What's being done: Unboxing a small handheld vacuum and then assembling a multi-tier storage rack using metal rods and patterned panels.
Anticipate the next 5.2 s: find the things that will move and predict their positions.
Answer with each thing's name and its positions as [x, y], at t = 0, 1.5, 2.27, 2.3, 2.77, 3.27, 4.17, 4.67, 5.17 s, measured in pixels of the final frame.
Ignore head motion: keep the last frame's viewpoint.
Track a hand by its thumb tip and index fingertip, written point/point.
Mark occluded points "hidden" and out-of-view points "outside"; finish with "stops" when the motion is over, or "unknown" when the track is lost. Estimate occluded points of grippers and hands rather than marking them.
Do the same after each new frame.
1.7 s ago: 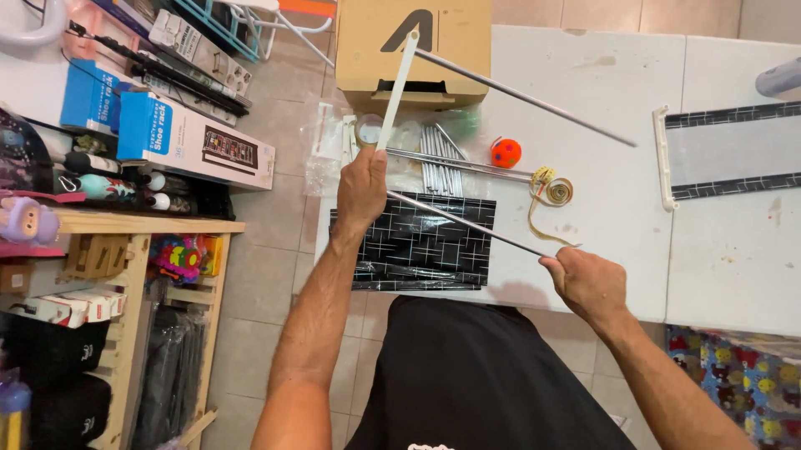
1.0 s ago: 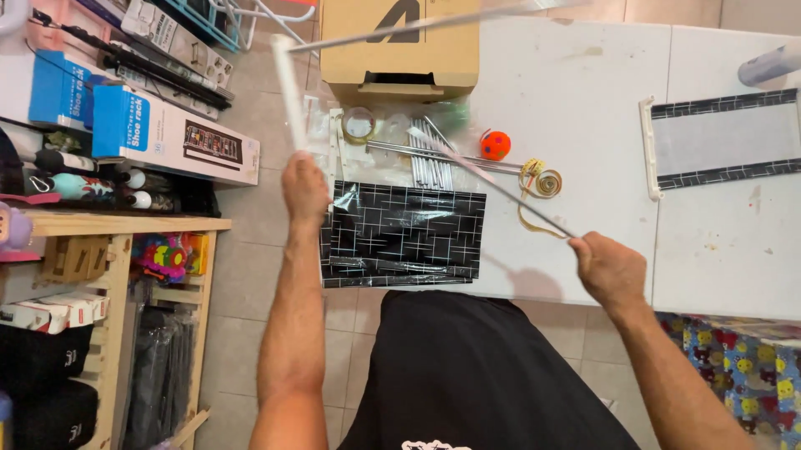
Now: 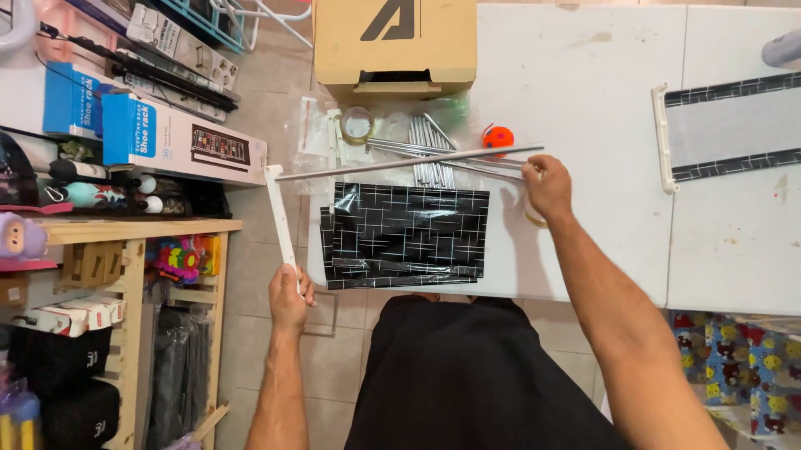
white plastic side bar: [283, 231] [334, 269] [306, 283] [308, 273] [286, 251] [292, 310] [298, 134] hidden hidden
long metal rod: [411, 162] [478, 237] [461, 236] [461, 237] [451, 275] [498, 199] [457, 157] stops
bunch of white plastic side bars: [335, 144] [335, 144] [335, 144] [335, 144] [335, 144] [335, 144] [335, 144] [320, 143] [314, 137]
left hand: [283, 264]/[301, 280] [351, 191]/[363, 199] [322, 190]/[336, 208] [319, 188]/[335, 205] [294, 248]/[301, 237] [319, 241]/[323, 246] [313, 106]/[306, 114] [350, 150]/[312, 142] [330, 149]/[317, 142]
right hand: [524, 168]/[530, 162] [508, 250]/[534, 255] [526, 258]/[560, 267] [527, 258]/[558, 266] [544, 290]/[567, 308] [541, 229]/[547, 228] [569, 338]/[574, 339] unknown

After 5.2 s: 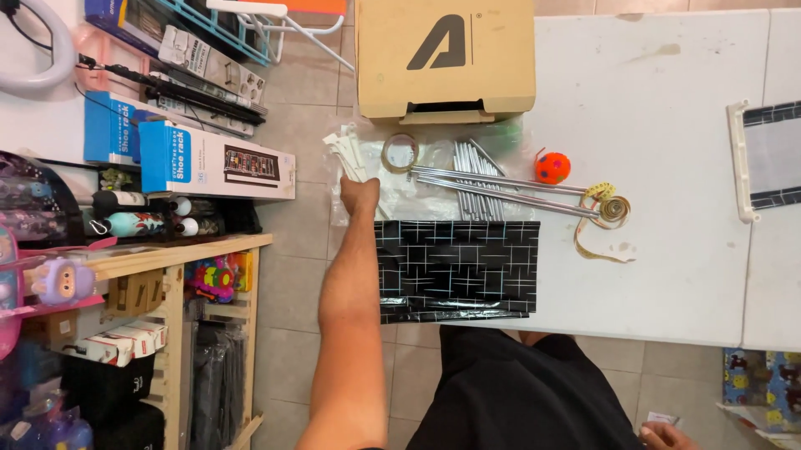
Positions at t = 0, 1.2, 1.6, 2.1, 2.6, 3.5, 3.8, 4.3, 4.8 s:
bunch of white plastic side bars: [358, 179] [562, 229] [614, 195] [546, 89] stops
stack of black patterned panels: [457, 271] [457, 271] [457, 271] [457, 271] [457, 271] [455, 269] [453, 267] [440, 268] [440, 268]
left hand: [373, 185]/[358, 177] [564, 265]/[557, 226] [605, 271]/[591, 227] [534, 333]/[510, 307] [392, 306]/[361, 308] [385, 307]/[365, 302] [398, 320]/[375, 321] [407, 329]/[393, 316] [698, 345]/[680, 352]
right hand: [639, 421]/[638, 430] [597, 307]/[596, 282] [599, 182]/[592, 182] [544, 93]/[555, 79] [554, 248]/[560, 230] [533, 261]/[536, 258] [529, 274]/[536, 256] [559, 349]/[560, 331] [713, 435]/[708, 415]

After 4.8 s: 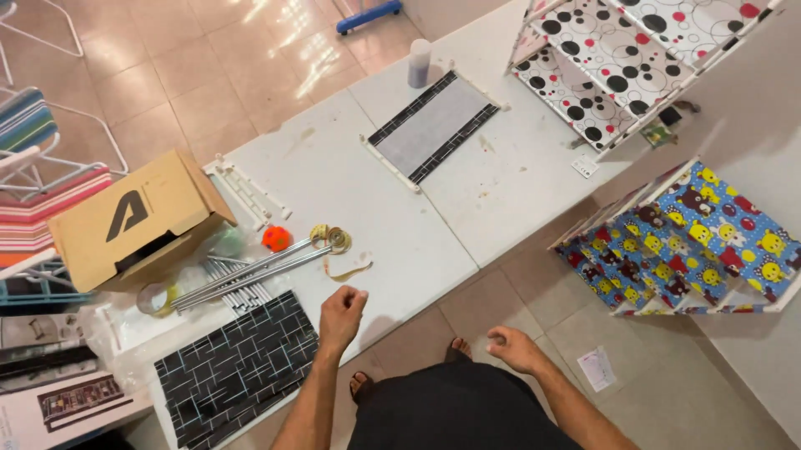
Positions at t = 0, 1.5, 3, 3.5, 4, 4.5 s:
black patterned panel with grey back: [433, 127] [451, 132] [373, 264] [376, 246] [412, 237] [437, 260]
white plastic side bar: [389, 164] [434, 138] [470, 165] [476, 160] [432, 138] [471, 181]
white plastic side bar: [479, 87] [467, 125] [309, 315] [285, 305] [359, 339] hidden
left hand: [363, 291]/[362, 303] [480, 152]/[465, 160] [466, 175]/[453, 188] [468, 175]/[455, 189] [379, 132]/[375, 162] [440, 164]/[443, 156]
right hand: [488, 342]/[488, 330] [522, 102]/[510, 94] [460, 172]/[456, 171] [469, 169]/[461, 166] [499, 168]/[457, 154] [512, 227]/[484, 209]

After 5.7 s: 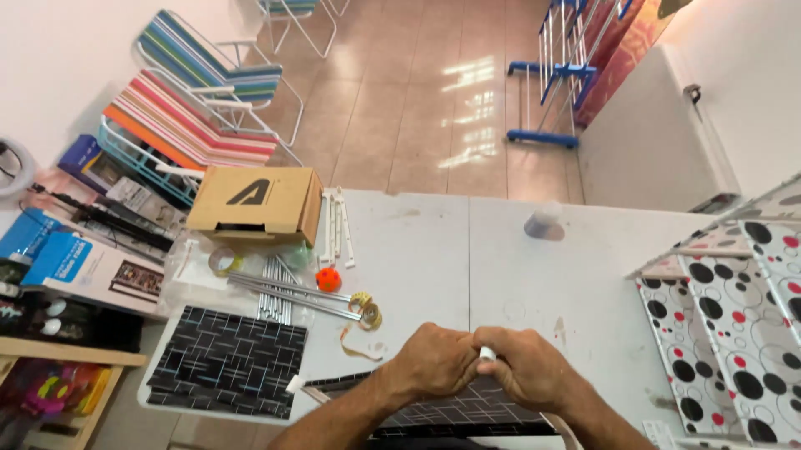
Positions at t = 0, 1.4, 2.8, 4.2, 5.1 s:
black patterned panel with grey back: [438, 406] [350, 375] [544, 294] [417, 341] [403, 386]
white plastic side bar: [491, 357] [532, 355] [529, 291] [602, 384] [547, 357]
white plastic side bar: [307, 390] [301, 373] hidden [387, 306] [317, 371]
left hand: [489, 361]/[466, 359] [465, 359]/[449, 354] [497, 340]/[495, 332] [507, 434]/[495, 421] [519, 359]/[517, 362]
right hand: [482, 368]/[475, 352] [536, 378]/[538, 331] [486, 342]/[495, 317] outside/[502, 435] [544, 372]/[536, 328]

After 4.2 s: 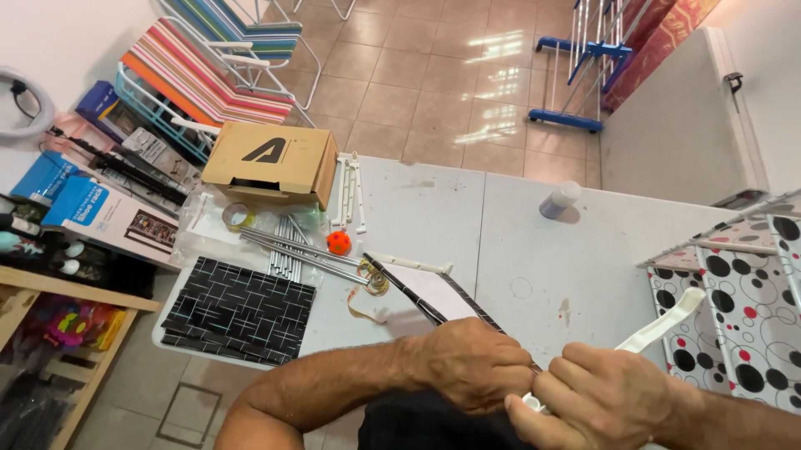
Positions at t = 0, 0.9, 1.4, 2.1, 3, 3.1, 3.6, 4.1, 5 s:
black patterned panel with grey back: [438, 300] [421, 341] [431, 364] [352, 337] [310, 345] [297, 329] [270, 280] [333, 312] [300, 330]
white plastic side bar: [622, 351] [566, 327] [615, 297] [700, 339] [418, 236] [388, 226] [363, 200] stops
white plastic side bar: [411, 264] [339, 319] [337, 315] [244, 356] hidden hidden hidden hidden [72, 331]
left hand: [521, 392]/[507, 381] [542, 321]/[538, 325] [527, 320]/[539, 326] [349, 265]/[352, 267] [229, 341]/[244, 341] [218, 323]/[236, 327] [216, 283]/[233, 285] [242, 309]/[265, 285] [79, 327]/[87, 326]
right hand: [519, 409]/[517, 391] [561, 339]/[557, 298] [551, 338]/[542, 313] [716, 296]/[681, 317] [411, 268]/[405, 268] [381, 258]/[378, 256] [370, 215]/[370, 213] [360, 303]/[351, 306] [363, 319]/[366, 321]

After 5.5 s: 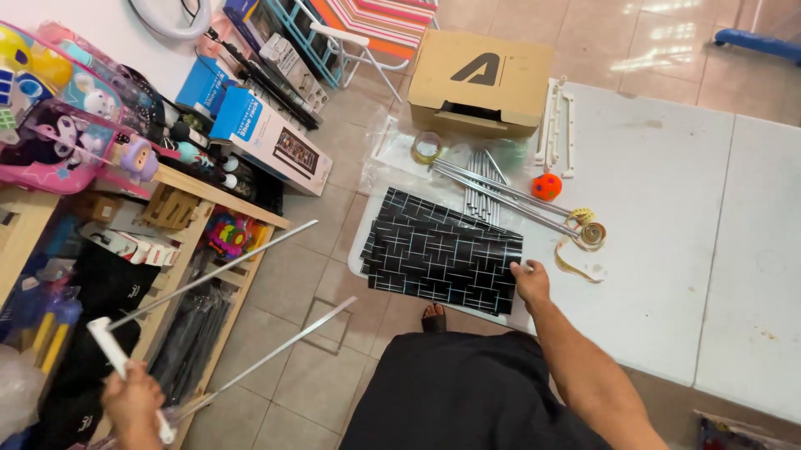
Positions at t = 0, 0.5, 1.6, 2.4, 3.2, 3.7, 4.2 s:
black patterned panel with grey back: [444, 266] [428, 271] [440, 266] [465, 242] stops
white plastic side bar: [129, 379] [354, 246] [589, 260] [406, 193] [378, 213] [409, 213] [429, 224]
long metal rod: [213, 274] [485, 241] [678, 366] [503, 303] [473, 284] [570, 263] [597, 257]
long metal rod: [269, 356] [452, 317] [595, 343] [468, 242] [483, 275] [492, 294] [516, 284]
left hand: [130, 361]/[144, 365] [362, 241]/[367, 247] [410, 223]/[409, 223] [413, 266]/[440, 205] [396, 220]/[419, 216] [435, 171]/[449, 182] [444, 168]/[453, 181]
right hand: [512, 262]/[528, 261] [492, 257]/[497, 241] [686, 400]/[690, 411] [532, 325]/[560, 362] [528, 311]/[545, 356] [582, 282]/[606, 294] [624, 271]/[641, 286]

